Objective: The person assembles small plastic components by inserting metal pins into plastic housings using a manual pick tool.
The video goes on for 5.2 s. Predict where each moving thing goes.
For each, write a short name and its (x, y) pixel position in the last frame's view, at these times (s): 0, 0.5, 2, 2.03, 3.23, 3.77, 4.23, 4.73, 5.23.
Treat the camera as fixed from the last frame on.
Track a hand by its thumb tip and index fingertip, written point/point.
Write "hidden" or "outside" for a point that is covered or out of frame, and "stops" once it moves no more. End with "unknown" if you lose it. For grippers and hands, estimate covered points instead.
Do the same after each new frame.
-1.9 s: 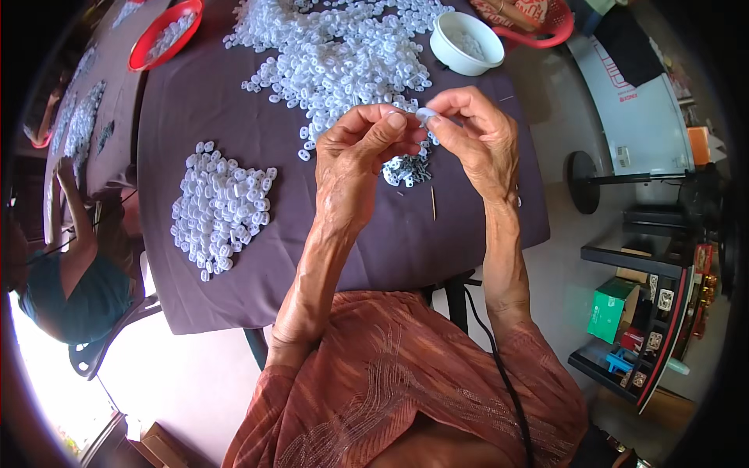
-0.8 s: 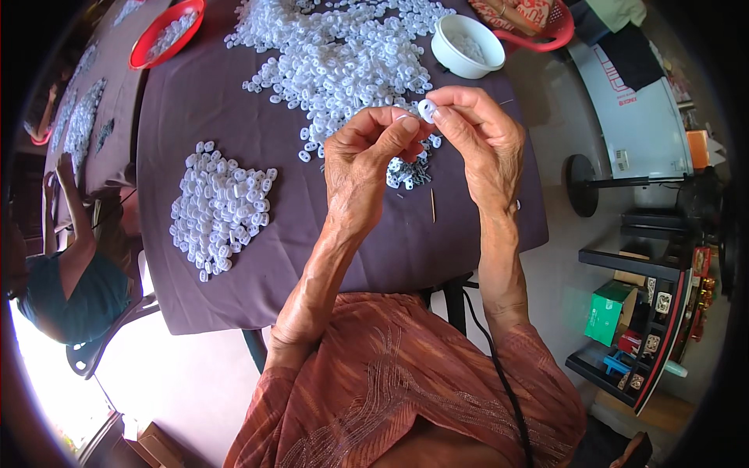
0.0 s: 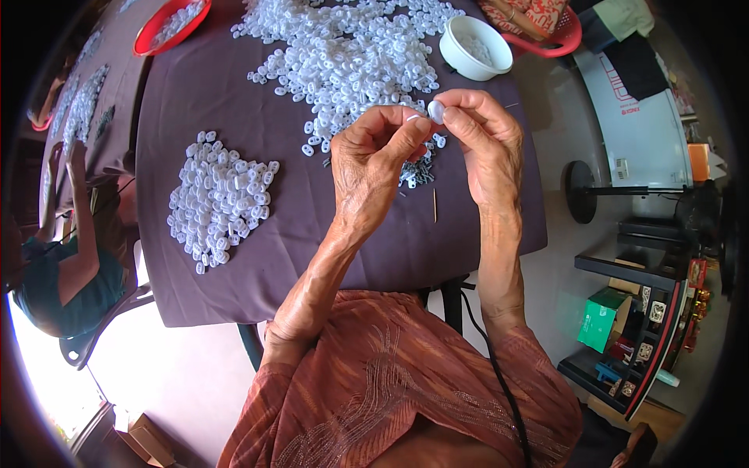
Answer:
white oval plastic housing: (437, 111) (434, 111) (426, 126) (426, 126) (426, 134) (427, 139) (426, 142) (324, 159) (241, 181)
left hand: (423, 123)/(423, 121) (426, 123)/(427, 120) (408, 114)/(418, 123) (408, 114)/(418, 123) (411, 122)/(420, 128) (415, 125)/(422, 134) (415, 129)/(422, 137) (277, 134)/(279, 132) (252, 176)/(244, 165)
right hand: (448, 112)/(441, 101) (446, 111)/(442, 102) (421, 141)/(429, 112) (420, 141)/(428, 112) (420, 143)/(428, 127) (423, 145)/(434, 137) (424, 146)/(436, 142) (412, 166)/(414, 165) (403, 194)/(408, 192)

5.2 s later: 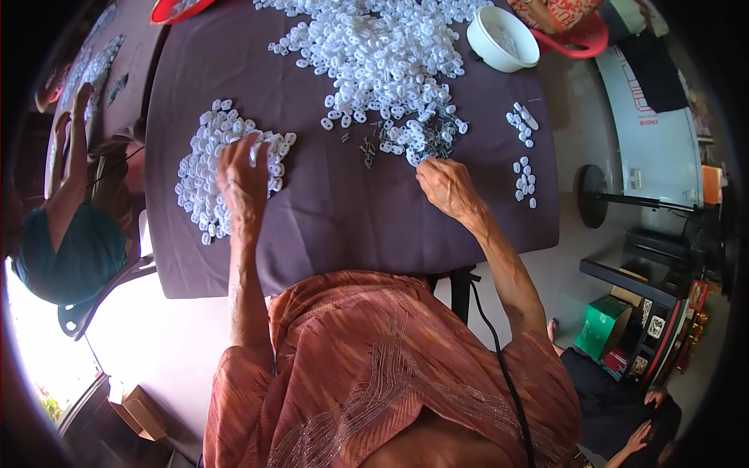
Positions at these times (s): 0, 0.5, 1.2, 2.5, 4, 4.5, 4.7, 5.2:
small white plastic insert: hidden hidden hidden (402, 105) (424, 99) (369, 71) (365, 73) (367, 85)
small metal pin: hidden hidden (414, 186) (413, 107) (431, 101) hidden hidden hidden
left hand: (267, 146)/(259, 135) (405, 173)/(407, 181) (371, 148)/(371, 142) (394, 106)/(402, 109) (419, 100)/(427, 100) (356, 70)/(374, 72) (345, 70)/(363, 72) (361, 86)/(363, 78)
right hand: (420, 177)/(425, 176) (414, 183)/(420, 181) (424, 180)/(421, 180) (426, 107)/(421, 104) (438, 103)/(440, 93) (446, 113)/(442, 107) (417, 108)/(415, 106) (401, 108)/(405, 110)

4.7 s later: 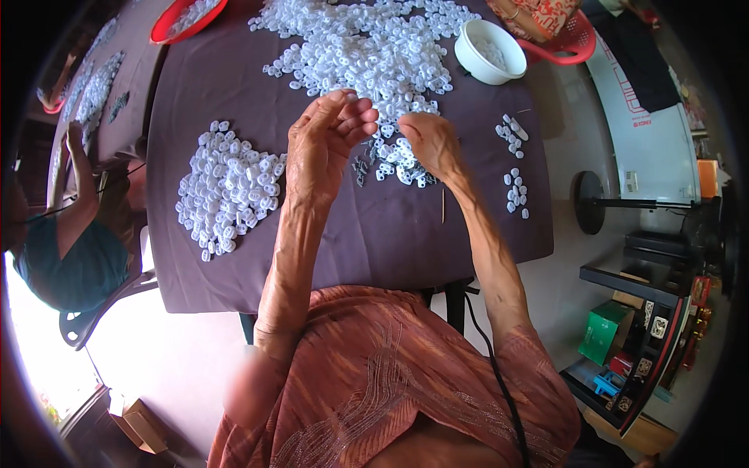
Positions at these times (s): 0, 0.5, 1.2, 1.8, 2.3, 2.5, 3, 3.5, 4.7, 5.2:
small white plastic insert: (351, 96) (354, 107) (354, 94) (415, 97) (404, 93) (401, 93) (407, 96) (411, 98) (418, 103) (421, 102)
white oval plastic housing: hidden hidden (394, 92) (439, 109) (433, 100) (431, 96) (435, 99) (434, 104) (440, 92) (436, 95)
small metal pin: hidden hidden (366, 97) (427, 97) (417, 91) (413, 91) (418, 94) (420, 97) hidden hidden
left hand: (332, 94)/(350, 95) (348, 108)/(350, 100) (348, 95)/(351, 86) (418, 103)/(415, 90) (405, 96)/(404, 85) (402, 97)/(401, 86) (407, 101)/(408, 92) (411, 100)/(412, 95) (421, 105)/(421, 100) (425, 107)/(426, 101)
right hand: (406, 126)/(404, 124) (391, 127)/(396, 129) (404, 93)/(391, 81) (450, 114)/(441, 98) (437, 105)/(440, 86) (433, 107)/(437, 85) (445, 108)/(443, 96) (438, 115)/(439, 96) (448, 98)/(444, 83) (446, 99)/(442, 82)

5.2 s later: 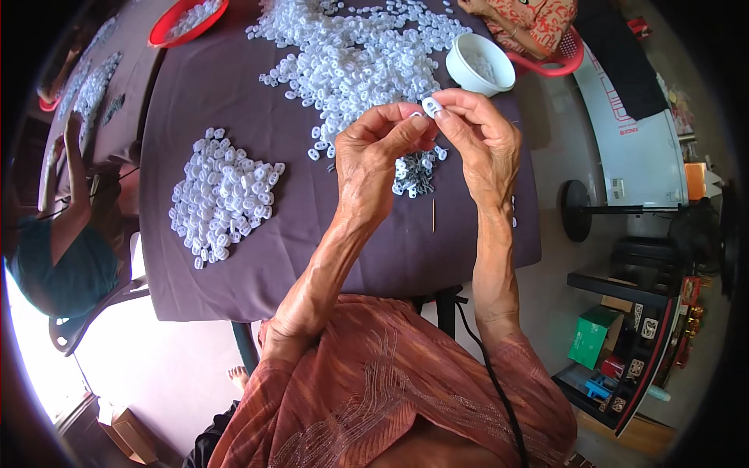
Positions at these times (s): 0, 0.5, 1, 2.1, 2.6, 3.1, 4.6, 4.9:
white oval plastic housing: (432, 108) (426, 115) (424, 120) (420, 135) (421, 137) (423, 139) (360, 150) (367, 148)
left hand: (421, 119)/(421, 113) (423, 122)/(420, 112) (412, 117)/(416, 117) (407, 123)/(413, 132) (409, 123)/(414, 131) (411, 125)/(416, 133) (344, 144)/(354, 147) (357, 153)/(363, 149)
right hand: (441, 112)/(438, 96) (437, 118)/(434, 106) (421, 136)/(427, 107) (416, 146)/(420, 121) (417, 144)/(421, 126) (418, 144)/(430, 137) (370, 149)/(370, 146) (374, 143)/(376, 146)

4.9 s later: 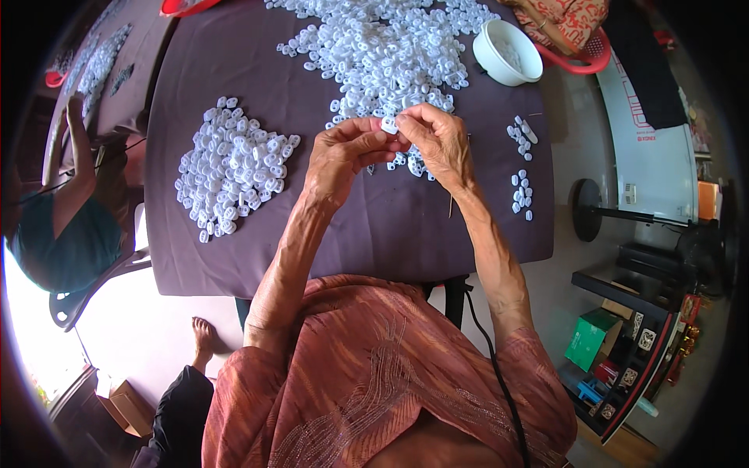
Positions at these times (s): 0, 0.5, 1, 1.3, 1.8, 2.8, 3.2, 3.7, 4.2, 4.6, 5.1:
white oval plastic housing: (390, 125) (391, 124) (393, 124) (392, 124) (346, 123) hidden hidden hidden hidden hidden hidden
small metal pin: hidden hidden hidden hidden hidden hidden hidden (399, 179) (409, 198) (424, 172) (442, 123)
left hand: (379, 130)/(386, 126) (382, 130)/(388, 134) (380, 125)/(383, 128) (380, 128)/(386, 130) (336, 129)/(337, 130) (347, 143)/(345, 137) (361, 147)/(358, 145) (393, 179)/(395, 172) (394, 136)/(393, 130) (403, 124)/(400, 122) (421, 125)/(426, 121)
right hand: (398, 121)/(399, 124) (395, 126)/(395, 124) (399, 118)/(396, 121) (401, 121)/(400, 126) (406, 117)/(403, 121) (420, 167)/(420, 163) (410, 172)/(410, 167) (406, 181)/(405, 177) (415, 199)/(417, 197) (431, 174)/(427, 172) (452, 126)/(448, 123)

